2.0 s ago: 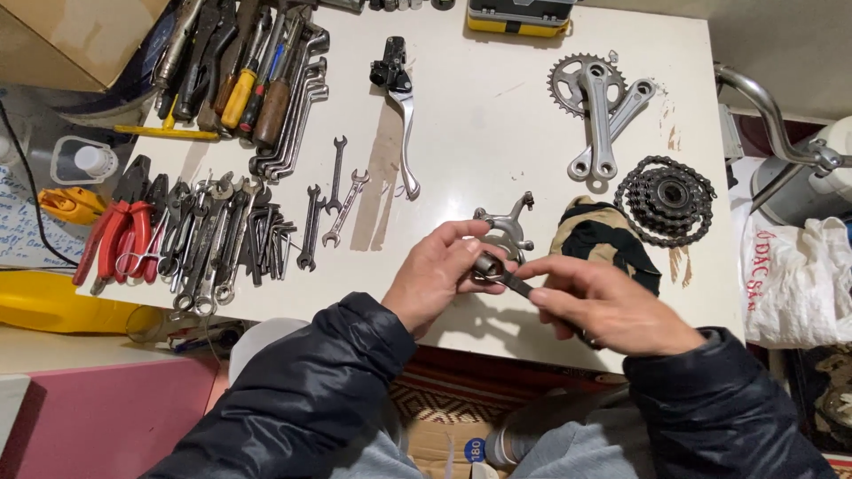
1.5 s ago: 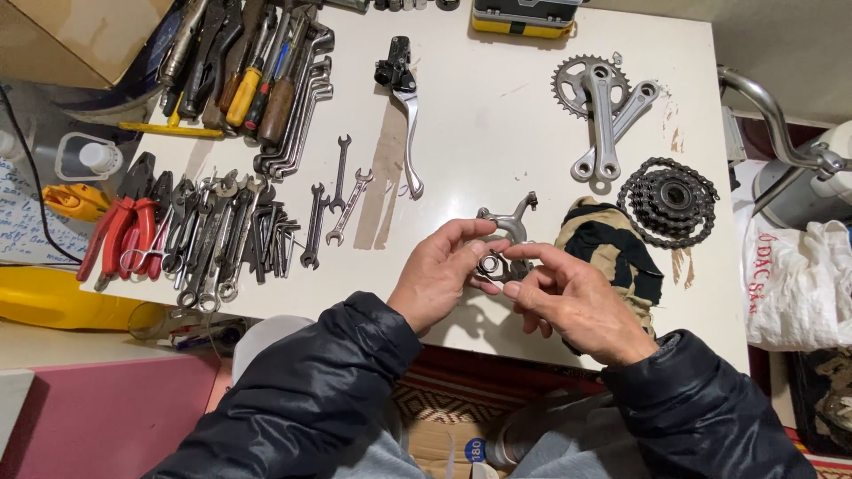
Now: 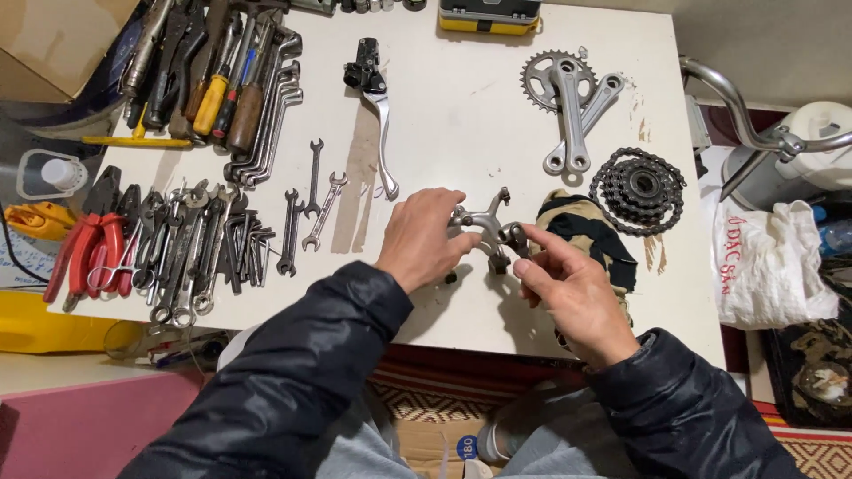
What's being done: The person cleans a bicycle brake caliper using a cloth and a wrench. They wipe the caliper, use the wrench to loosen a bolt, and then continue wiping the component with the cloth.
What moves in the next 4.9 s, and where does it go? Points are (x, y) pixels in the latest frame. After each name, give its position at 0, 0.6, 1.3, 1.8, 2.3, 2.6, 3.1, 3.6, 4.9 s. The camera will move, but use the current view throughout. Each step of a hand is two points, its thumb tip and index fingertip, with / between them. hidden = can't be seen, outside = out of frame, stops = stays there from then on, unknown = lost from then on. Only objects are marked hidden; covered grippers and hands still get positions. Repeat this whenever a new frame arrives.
double-ended socket wrench: (524, 253) (534, 274) (514, 282) (510, 281) (503, 281) (508, 281) (502, 288) (527, 277) (523, 301)
silver brake caliper: (482, 224) (478, 223) (470, 228) (473, 227) (478, 228) (477, 224) (460, 236) stops
left hand: (478, 239)/(461, 196) (481, 235)/(466, 220) (484, 218)/(459, 227) (481, 217)/(459, 227) (484, 219)/(464, 231) (478, 228)/(469, 224) (248, 211)/(256, 218) (275, 232)/(270, 226) (283, 234)/(277, 240)
right hand: (520, 267)/(520, 230) (531, 282)/(529, 255) (510, 284)/(505, 265) (502, 293)/(509, 262) (504, 305)/(509, 258) (522, 307)/(505, 277) (495, 304)/(507, 262) (521, 290)/(536, 257) (527, 304)/(537, 279)

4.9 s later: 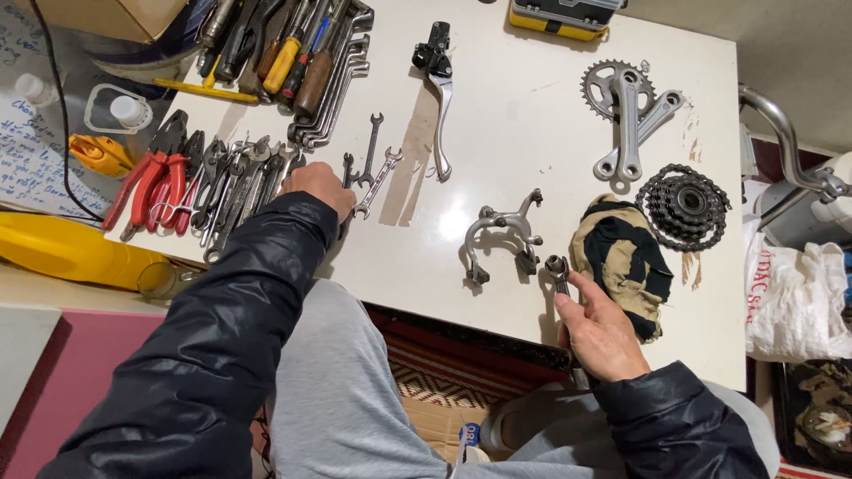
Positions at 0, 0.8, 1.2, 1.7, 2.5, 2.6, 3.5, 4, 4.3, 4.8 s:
double-ended socket wrench: (563, 293) (562, 287) (563, 290) (559, 301) (555, 292) (554, 298) (556, 288) (590, 364) (580, 335) (565, 292)
black and tan cloth: (622, 263) (622, 263) (622, 263) (622, 263) (622, 263) (622, 263) (622, 263) (640, 272) (647, 268) (533, 226)
left hand: (341, 196)/(333, 202) (346, 190)/(338, 182) (514, 274)/(501, 245) (525, 277)/(508, 259) (522, 272)/(511, 253) (522, 271)/(511, 252) (520, 271)/(505, 263) (622, 248)/(650, 236) (622, 242)/(612, 234) (533, 270)/(518, 239)
right hand: (569, 296)/(578, 275) (564, 292)/(572, 267) (559, 304)/(560, 266) (556, 308)/(548, 268) (546, 284)/(544, 261) (544, 288)/(543, 263) (551, 293)/(547, 268) (557, 301)/(545, 271) (566, 301)/(559, 269) (559, 306)/(555, 273)

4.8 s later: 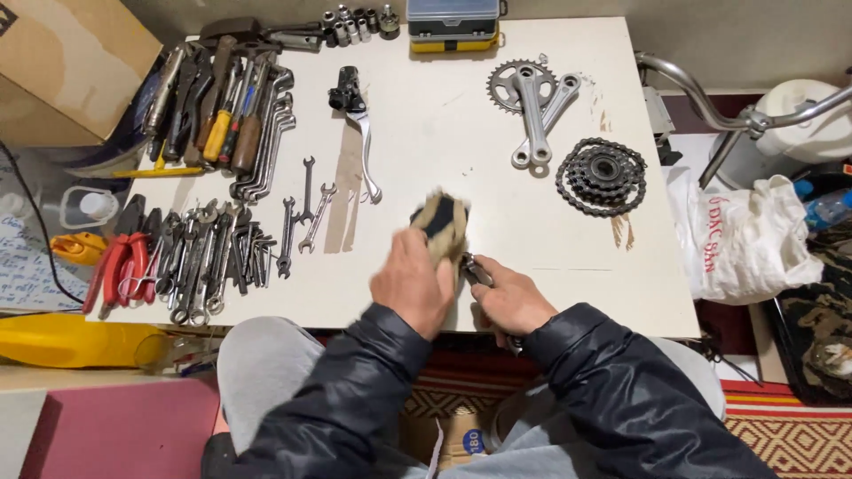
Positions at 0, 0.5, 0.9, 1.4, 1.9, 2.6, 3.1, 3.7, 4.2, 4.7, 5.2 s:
double-ended socket wrench: (482, 278) (482, 283) (468, 281) (452, 279) (435, 282) (444, 275) (447, 271) (472, 333) (447, 285) (517, 249) (514, 249)
silver brake caliper: (422, 228) (422, 227) (424, 212) (412, 210) (398, 226) (440, 233) (433, 231) (407, 234) (417, 244) (423, 241) (431, 230)
black and tan cloth: (441, 226) (458, 242) (465, 227) (457, 234) (438, 239) (437, 282) (438, 276) (455, 267) (454, 290) (465, 282) (484, 251)
left hand: (444, 264)/(425, 241) (456, 254)/(444, 245) (446, 237)/(443, 243) (440, 221)/(446, 243) (417, 229)/(440, 264) (428, 236)/(435, 231) (408, 218)/(433, 233) (429, 241)/(451, 241) (435, 230)/(458, 274) (453, 224)/(463, 253) (459, 248)/(451, 251)
right hand: (473, 292)/(474, 264) (473, 289)/(474, 265) (466, 286)/(470, 270) (451, 292)/(460, 264) (436, 297)/(449, 264) (458, 288)/(440, 253) (456, 285)/(457, 242) (455, 294)/(466, 263) (449, 301)/(445, 258) (511, 259)/(506, 226) (523, 259)/(506, 231)

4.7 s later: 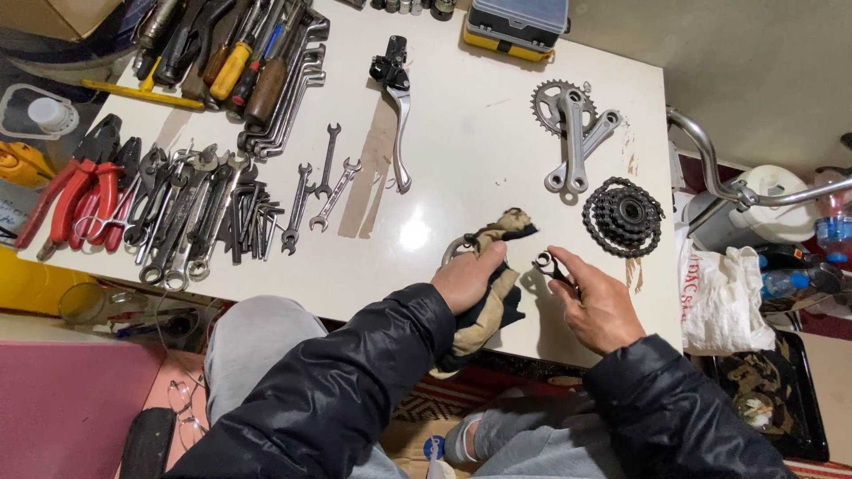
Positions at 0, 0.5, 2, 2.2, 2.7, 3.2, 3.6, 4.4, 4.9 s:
double-ended socket wrench: (560, 275) (549, 273) (548, 269) (604, 306) stops
silver brake caliper: (462, 246) (470, 236) (475, 253) (477, 255) (489, 245) (525, 213) (526, 222) (507, 234) (507, 228)
black and tan cloth: (489, 295) (512, 267) (483, 302) (482, 304) (479, 319) (428, 307) (435, 285) (427, 252) (427, 252)
left hand: (512, 239)/(496, 266) (504, 263)/(483, 262) (464, 297)/(480, 280) (460, 296)/(480, 280) (460, 310)/(489, 295) (424, 283)/(427, 262) (440, 257)/(425, 218) (492, 251)/(497, 257) (494, 251)/(497, 254)
right hand: (549, 284)/(548, 249) (552, 284)/(540, 252) (549, 287)/(546, 255) (523, 296)/(523, 254) (517, 257)/(508, 259) (556, 237)/(546, 241) (554, 237)/(546, 243) (532, 231)/(531, 232) (510, 254)/(510, 274)

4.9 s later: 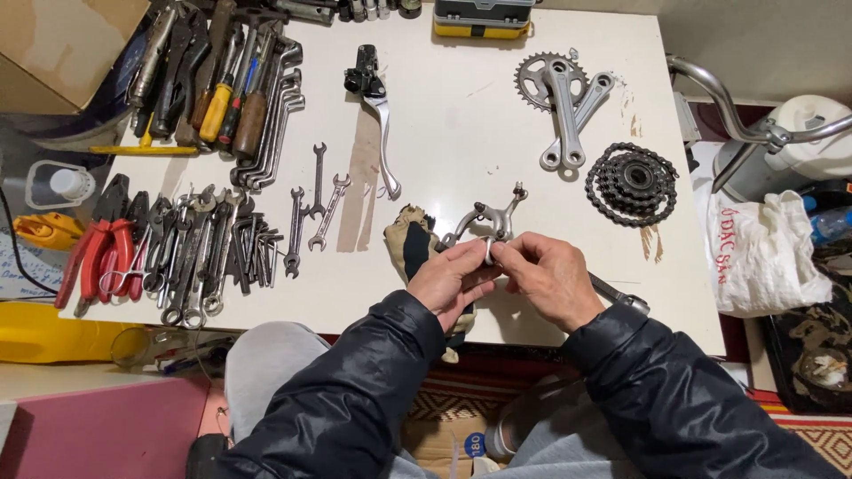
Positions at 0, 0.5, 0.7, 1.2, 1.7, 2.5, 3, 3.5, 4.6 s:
right hand: (494, 245)/(500, 265) (496, 262)/(500, 251) (498, 256)/(498, 258) (491, 258)/(487, 245) (490, 260)/(490, 243) (490, 259)/(493, 247) (489, 255)/(489, 242) (490, 260)/(492, 249) (484, 261)/(496, 253)

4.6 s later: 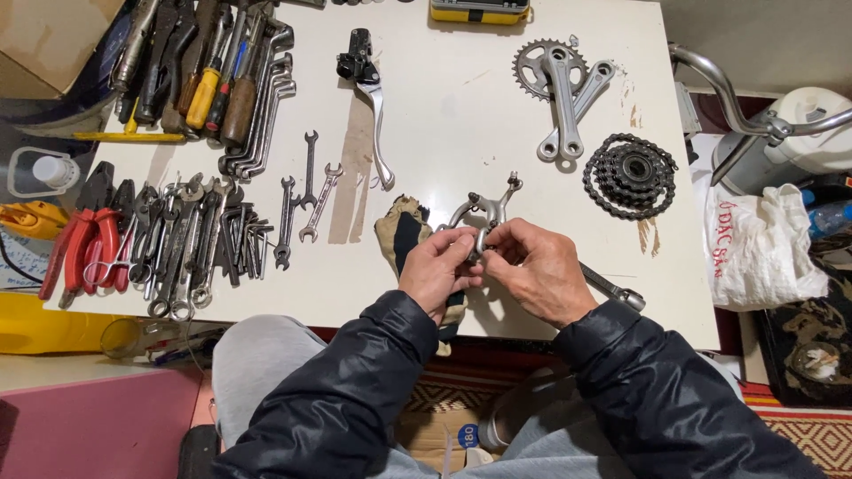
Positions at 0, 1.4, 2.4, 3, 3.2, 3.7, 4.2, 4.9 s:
silver brake caliper: (485, 210) (485, 214) (490, 211) (493, 215) (490, 216) (493, 178) (475, 173) (473, 170)
small black brake pad: hidden (466, 276) (506, 296) (496, 269) (493, 263) (486, 260) (484, 249) (505, 223)
left hand: (468, 237)/(472, 233) (461, 255)/(460, 249) (509, 310)/(502, 272) (482, 231)/(462, 234) (464, 217)/(469, 197) (482, 201)/(487, 179) (480, 198)/(467, 192) (468, 190)/(454, 178)
right hand: (480, 254)/(491, 246) (506, 269)/(508, 259) (530, 288)/(522, 279) (510, 276)/(514, 270) (511, 256)/(512, 254) (492, 270)/(492, 265) (504, 249)/(498, 240) (498, 280)/(483, 228)

